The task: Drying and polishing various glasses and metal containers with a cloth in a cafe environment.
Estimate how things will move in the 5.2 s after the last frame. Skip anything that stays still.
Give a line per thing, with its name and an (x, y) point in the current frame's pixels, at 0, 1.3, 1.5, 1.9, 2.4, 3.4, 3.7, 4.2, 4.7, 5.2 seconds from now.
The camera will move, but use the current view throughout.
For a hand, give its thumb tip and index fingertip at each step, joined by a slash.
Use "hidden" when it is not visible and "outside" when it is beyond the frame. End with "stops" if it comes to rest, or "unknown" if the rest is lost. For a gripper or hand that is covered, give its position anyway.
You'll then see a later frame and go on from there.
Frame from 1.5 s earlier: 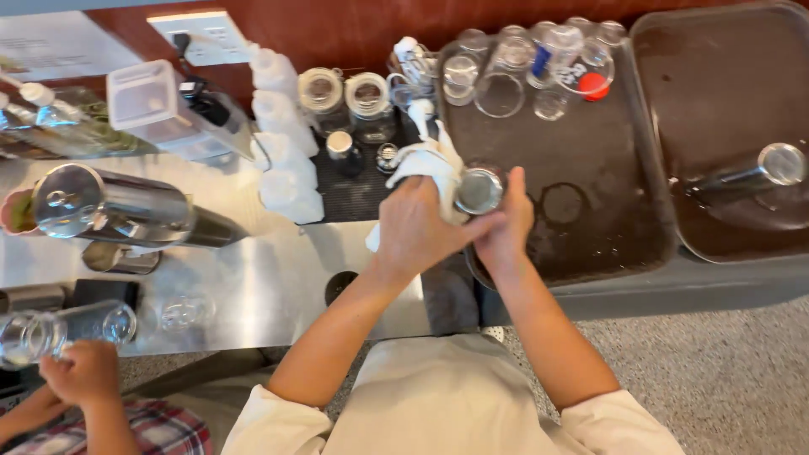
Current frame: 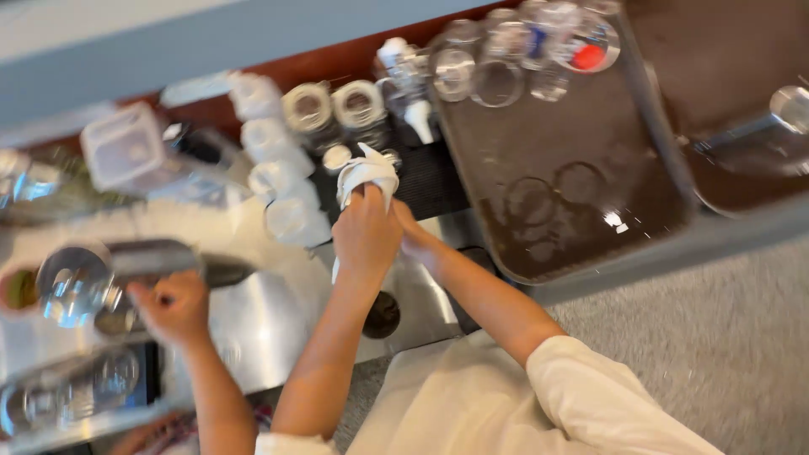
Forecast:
white cloth: (367, 174) (665, 217) outside outside outside (779, 278) outside (779, 262) (725, 268) (724, 286)
large steel shaker tin: (758, 123) outside outside outside outside outside outside (729, 235) (750, 242) (781, 262)
left hand: (392, 201)/(376, 188) (719, 250)/(720, 224) outside outside outside (769, 295)/(781, 289) outside (762, 308)/(774, 294) (785, 303)/(747, 223) (768, 331)/(751, 290)
right hand: (381, 196)/(369, 201) outside outside outside outside outside outside (751, 201)/(714, 210) (744, 234)/(742, 210) outside

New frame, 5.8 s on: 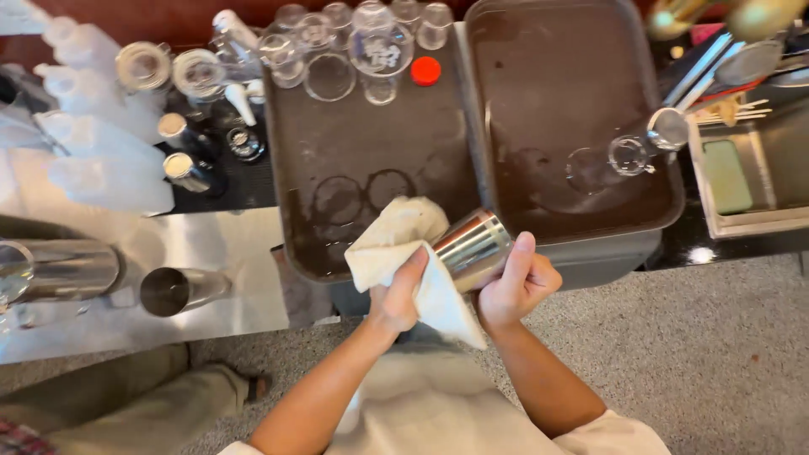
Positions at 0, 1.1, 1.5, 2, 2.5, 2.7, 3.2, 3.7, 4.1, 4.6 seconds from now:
white cloth: (404, 253) (171, 161) (234, 144) (258, 155) (194, 146) (271, 175) (391, 237) (368, 262) (280, 259) (164, 377)
large steel shaker tin: (470, 250) (239, 168) (261, 169) (273, 176) (235, 178) (217, 179) stops
clear drinking glass: (609, 163) (609, 163) (609, 163) (609, 163) (609, 163) (609, 163) (609, 163) (564, 156) (321, 272) outside
left hand: (418, 251)/(427, 239) (226, 208)/(213, 163) (254, 161)/(243, 143) (275, 175)/(261, 161) (230, 182)/(226, 167) (272, 210)/(271, 173) (404, 258)/(390, 225) (375, 276)/(354, 239) (349, 295)/(343, 279) (217, 405)/(175, 324)
right hand: (528, 240)/(508, 279) (303, 155)/(281, 173) (262, 178)/(266, 154) (262, 183)/(270, 159) (291, 232)/(285, 203) (429, 218)/(430, 204) (559, 183)/(596, 155) (550, 163)/(579, 146) (380, 226)/(383, 182) (190, 305)/(203, 268)

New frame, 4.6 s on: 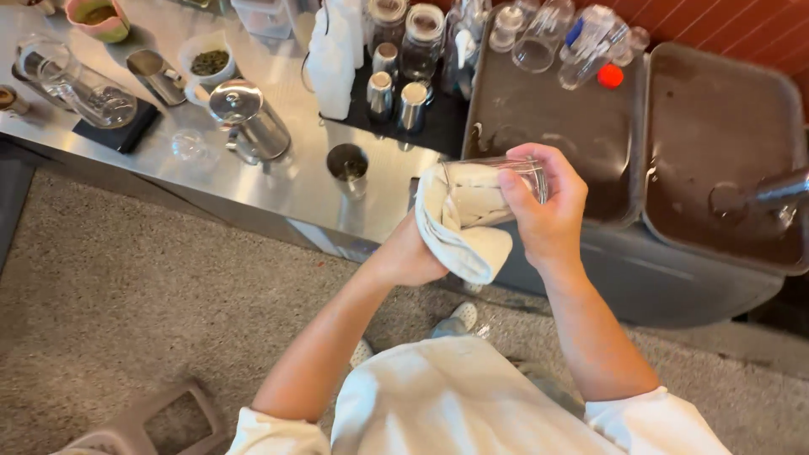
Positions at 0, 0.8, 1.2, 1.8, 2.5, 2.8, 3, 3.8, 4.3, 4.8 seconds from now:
white cloth: (458, 221) (508, 289) (587, 325) (650, 357) (586, 259) (581, 224) (598, 274) (606, 403) (709, 341) (717, 75)
clear drinking glass: (493, 190) (596, 287) (691, 328) (758, 356) (658, 264) (737, 283) (730, 269) (797, 437) outside outside
left hand: (490, 257)/(491, 185) (530, 331)/(548, 273) (573, 342)/(588, 334) (650, 389)/(685, 359) (569, 273)/(579, 272) (605, 290)/(660, 275) (644, 321)/(699, 268) (638, 426)/(649, 394) (728, 347)/(721, 332) (696, 156)/(721, 74)
right hand: (501, 177)/(511, 158) (567, 283)/(564, 252) (652, 291)/(631, 291) (708, 361)/(702, 343) (642, 257)/(604, 248) (686, 302)/(647, 274) (668, 304)/(653, 277) (781, 421)/(740, 439) outside/(731, 409) outside

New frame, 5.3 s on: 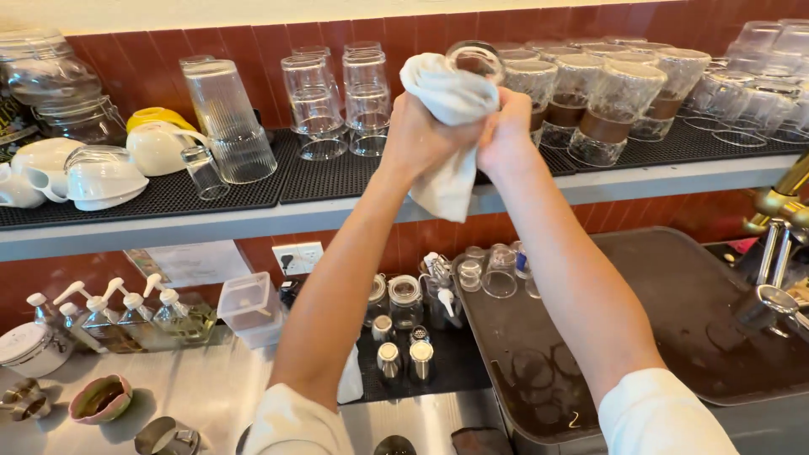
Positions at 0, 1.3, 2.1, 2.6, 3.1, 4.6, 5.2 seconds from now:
white cloth: (446, 120) (385, 156) (573, 435) outside outside outside outside
clear drinking glass: (475, 70) (405, 98) hidden hidden hidden hidden hidden
steel milk pitcher: (765, 307) (765, 307) (765, 307) (765, 307) (765, 307) outside outside
left hand: (491, 131)/(476, 82) (381, 164)/(362, 144) outside/(591, 400) outside outside outside outside
right hand: (489, 87)/(477, 79) (401, 122)/(425, 92) (595, 449)/(587, 411) outside outside outside outside

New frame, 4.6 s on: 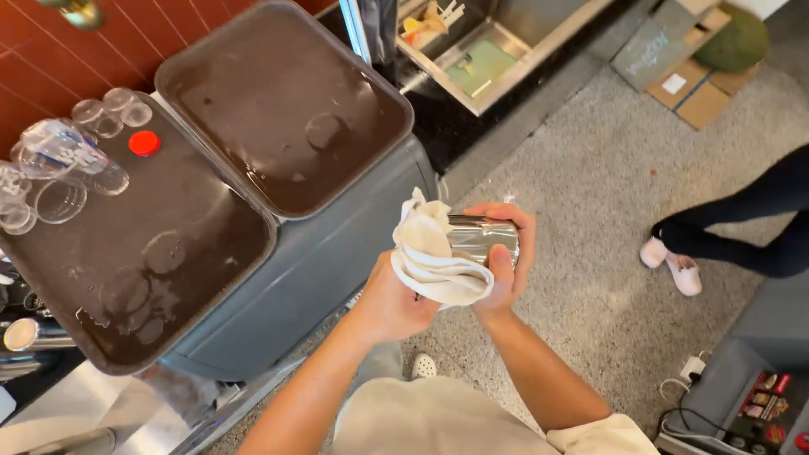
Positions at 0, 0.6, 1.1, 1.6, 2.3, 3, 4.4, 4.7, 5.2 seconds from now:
white cloth: (432, 255) (379, 351) (280, 406) (271, 399) (261, 339) (268, 345) outside outside (63, 408)
steel milk pitcher: (478, 240) (424, 315) outside (316, 417) (301, 322) (319, 288) (148, 303) (145, 293) (136, 291)
left hand: (448, 293)/(457, 273) (410, 395)/(402, 375) (295, 424)/(312, 374) (288, 447)/(287, 405) (336, 374)/(313, 330) (300, 342)/(307, 329) outside outside (1, 400)/(35, 378)
right hand: (501, 253)/(494, 219) (450, 301)/(426, 278) outside (328, 424)/(338, 360) (354, 332)/(339, 300) (343, 295)/(350, 267) (131, 320)/(138, 282) (127, 316)/(139, 273) (142, 363)/(138, 345)

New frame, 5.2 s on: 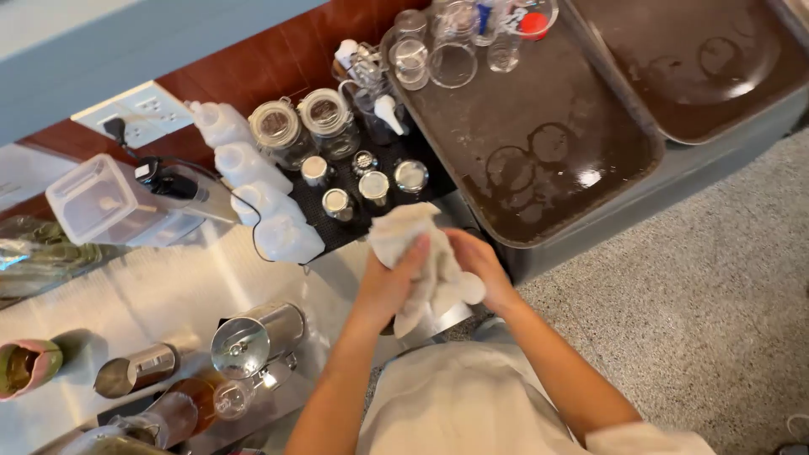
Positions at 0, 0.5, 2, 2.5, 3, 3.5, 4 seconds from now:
white cloth: (420, 263) (590, 269) (796, 241) outside outside outside outside
left hand: (423, 240)/(425, 230) (582, 295)/(551, 250) outside/(790, 211) (782, 186)/(780, 156) outside outside outside
right hand: (466, 243)/(449, 226) (605, 280)/(611, 254) (808, 266)/(788, 241) outside outside outside outside/(790, 297)

